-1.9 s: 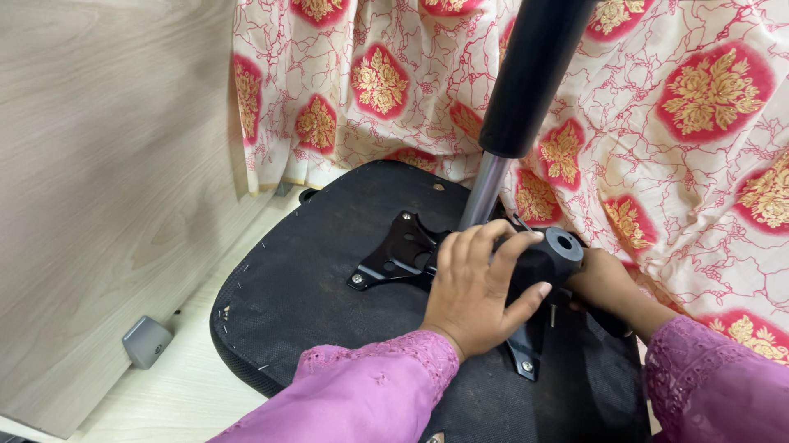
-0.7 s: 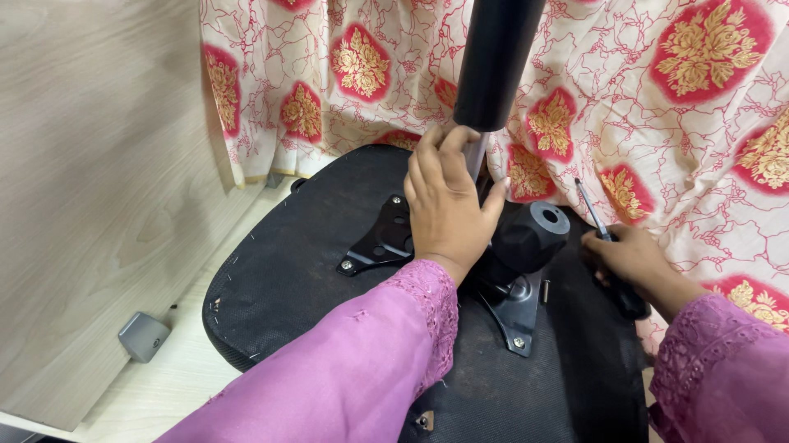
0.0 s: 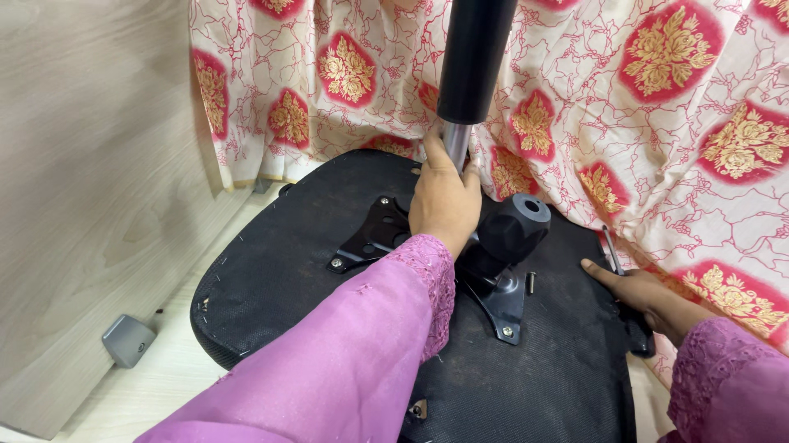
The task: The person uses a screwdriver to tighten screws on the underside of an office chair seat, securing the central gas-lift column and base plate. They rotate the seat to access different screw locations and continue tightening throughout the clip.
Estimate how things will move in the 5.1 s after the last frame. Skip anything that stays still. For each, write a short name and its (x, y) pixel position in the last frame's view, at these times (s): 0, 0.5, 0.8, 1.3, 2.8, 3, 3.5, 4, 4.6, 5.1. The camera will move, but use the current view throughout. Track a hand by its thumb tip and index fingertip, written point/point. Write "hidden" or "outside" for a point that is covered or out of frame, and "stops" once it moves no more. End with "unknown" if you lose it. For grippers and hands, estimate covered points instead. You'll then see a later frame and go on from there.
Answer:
black-handled screwdriver: (626, 293) (630, 284) (630, 280) (609, 243) (542, 250) (542, 249) (544, 251) (527, 244) (542, 244) (565, 216)
left hand: (473, 164)/(436, 126) (465, 164)/(425, 127) (463, 159)/(422, 124) (563, 207)/(568, 154) (537, 307)/(537, 292) (537, 304)/(538, 291) (538, 308)/(533, 281) (540, 308)/(530, 282) (542, 298)/(530, 268) (530, 278)/(517, 251)
right hand: (584, 265)/(600, 284) (593, 274)/(612, 285) (593, 277)/(614, 287) (577, 244)/(583, 253) (516, 250)/(515, 249) (518, 249)/(517, 251) (518, 253)/(517, 250) (518, 258)/(515, 241) (521, 255)/(517, 237) (573, 227)/(553, 202)

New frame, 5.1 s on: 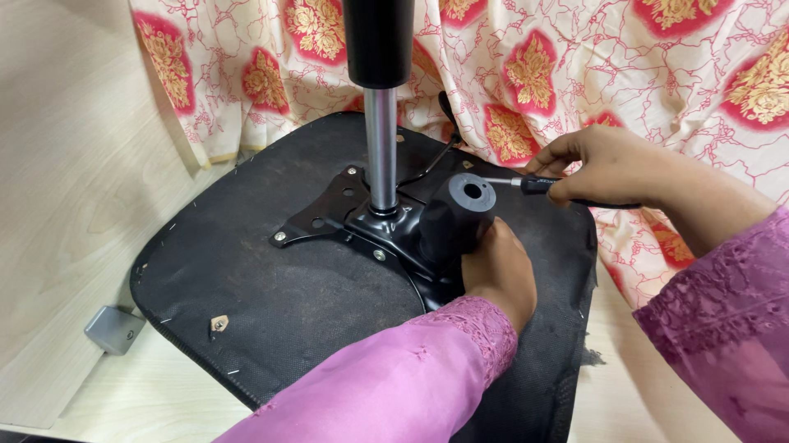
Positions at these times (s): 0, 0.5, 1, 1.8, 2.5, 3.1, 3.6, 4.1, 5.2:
black-handled screwdriver: (549, 187) (534, 167) (555, 140) (546, 141) (547, 143) (540, 144) (535, 143) (524, 148) (551, 146)
left hand: (509, 259)/(497, 228) (522, 258)/(512, 244) (518, 271)/(509, 256) (549, 266)/(498, 227) (551, 277)/(498, 225) (545, 281)/(498, 224) (541, 281)/(499, 225) stops
right hand: (555, 200)/(537, 171) (561, 170)/(557, 131) (574, 123)/(617, 56) (555, 120)/(603, 41) (548, 121)/(592, 62) (541, 126)/(581, 61) (580, 80)/(575, 59) (536, 115)/(559, 70) (575, 118)/(607, 49)

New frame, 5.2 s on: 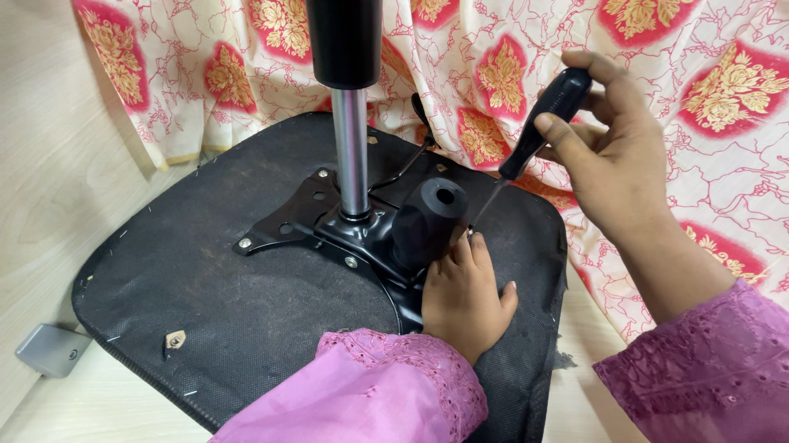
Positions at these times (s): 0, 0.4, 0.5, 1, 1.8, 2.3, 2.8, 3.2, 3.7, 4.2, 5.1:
black-handled screwdriver: (523, 150) (518, 147) (515, 149) (509, 151) (511, 145) (518, 147) (531, 161) (544, 118) (512, 123) (507, 132) (505, 135)
left hand: (510, 284)/(471, 231) (508, 283)/(473, 231) (509, 283)/(474, 230) (509, 285)/(472, 230) (512, 287)/(470, 228) (514, 290)/(471, 230) (514, 288)/(477, 232) (587, 152)/(518, 116) (545, 124)/(514, 75) (534, 132)/(507, 77) (551, 117)/(506, 85)
right hand: (546, 124)/(576, 56) (562, 94)/(561, 56) (554, 97)/(562, 60) (535, 85)/(539, 65) (546, 81)/(540, 55) (556, 71)/(544, 53) (585, 70)/(551, 73) (575, 84)/(551, 55) (556, 86)/(548, 67) (556, 126)/(547, 103) (474, 247)/(475, 229)

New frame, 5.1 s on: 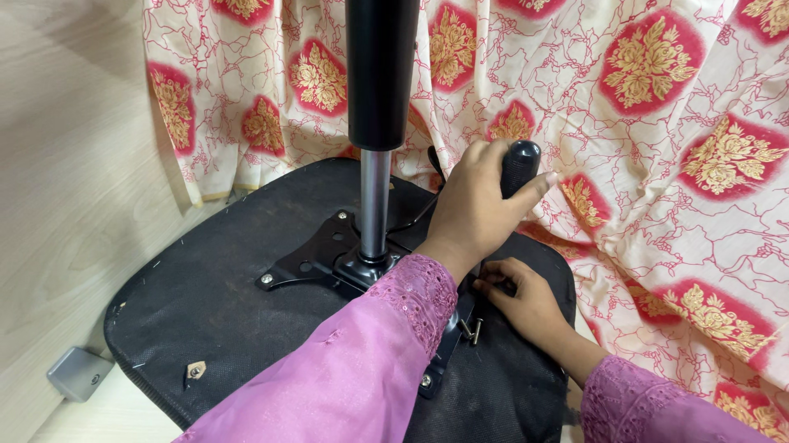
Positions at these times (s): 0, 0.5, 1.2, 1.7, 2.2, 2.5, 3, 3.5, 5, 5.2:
black-handled screwdriver: (510, 191) (506, 182) (507, 173) (516, 163) (505, 178) (502, 171) (506, 181) (500, 174) (515, 185) (508, 181)
left hand: (552, 178)/(512, 147) (542, 165)/(517, 149) (521, 149)/(520, 130) (546, 135)/(535, 144) (567, 167)/(518, 140) (532, 145)/(526, 130) (548, 146)/(528, 146) (528, 139)/(518, 130) (548, 177)/(509, 130) (541, 162)/(509, 128)
right hand: (481, 289)/(482, 271) (481, 288)/(482, 270) (481, 289)/(483, 273) (487, 290)/(485, 277) (489, 289)/(483, 275) (486, 289)/(483, 270) (487, 290)/(482, 271) (486, 289)/(486, 270) (526, 143)/(535, 131) (537, 144)/(531, 125)

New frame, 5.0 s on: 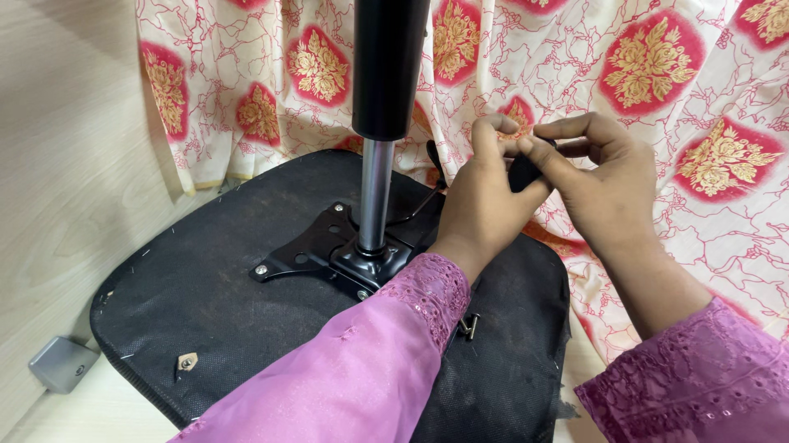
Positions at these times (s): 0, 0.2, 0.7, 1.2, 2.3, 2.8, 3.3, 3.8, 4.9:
left hand: (551, 177)/(513, 129) (544, 161)/(513, 127) (554, 179)/(526, 140) (551, 186)/(524, 143) (559, 184)/(527, 147) (563, 189)/(530, 146) (554, 187)/(526, 141) (551, 183)/(517, 141) (557, 187)/(526, 154)
right hand: (531, 142)/(540, 130) (542, 143)/(536, 124) (551, 143)/(546, 126) (547, 146)/(545, 130) (553, 146)/(553, 129) (563, 144)/(553, 134) (544, 145)/(541, 132) (538, 148)/(546, 136) (543, 152)/(552, 140)

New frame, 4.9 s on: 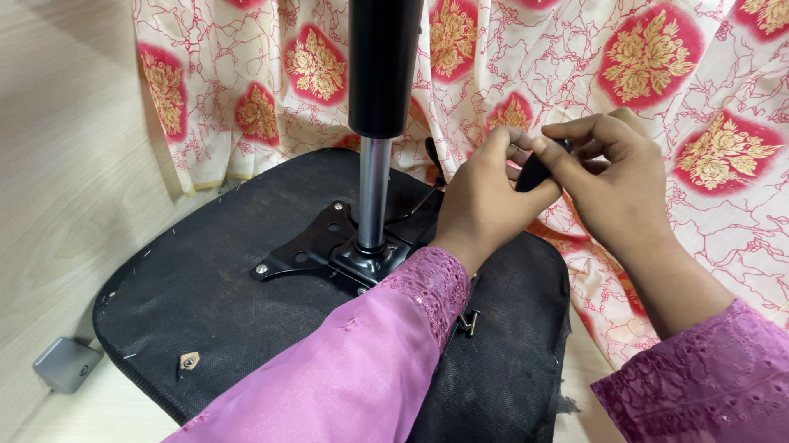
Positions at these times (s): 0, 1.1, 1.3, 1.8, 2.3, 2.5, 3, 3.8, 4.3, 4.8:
left hand: (559, 183)/(527, 150) (557, 178)/(525, 140) (559, 188)/(526, 143) (553, 175)/(518, 132) (554, 179)/(518, 136) (550, 179)/(512, 136) (544, 177)/(518, 132) (550, 176)/(520, 131) stops
right hand: (544, 147)/(554, 136) (541, 155)/(546, 137) (532, 163)/(545, 141) (538, 158)/(538, 135) (543, 156)/(542, 130) (531, 165)/(537, 135) (542, 159)/(536, 128) (536, 151)/(540, 133) (542, 148)/(535, 125) (536, 142)/(539, 130)

